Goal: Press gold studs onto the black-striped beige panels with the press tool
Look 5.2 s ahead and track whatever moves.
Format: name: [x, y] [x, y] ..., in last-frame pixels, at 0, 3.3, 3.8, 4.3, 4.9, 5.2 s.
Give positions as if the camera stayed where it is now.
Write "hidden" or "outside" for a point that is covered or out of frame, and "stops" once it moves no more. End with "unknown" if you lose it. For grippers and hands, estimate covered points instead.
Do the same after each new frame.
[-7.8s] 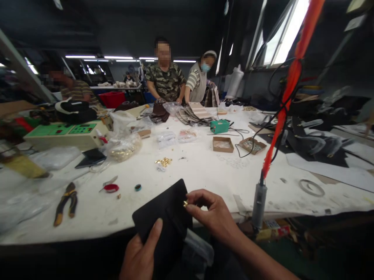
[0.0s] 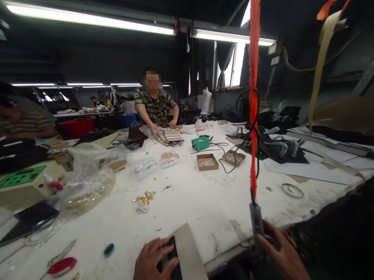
black-striped beige panel: [181, 258] hidden [178, 252] outside stops

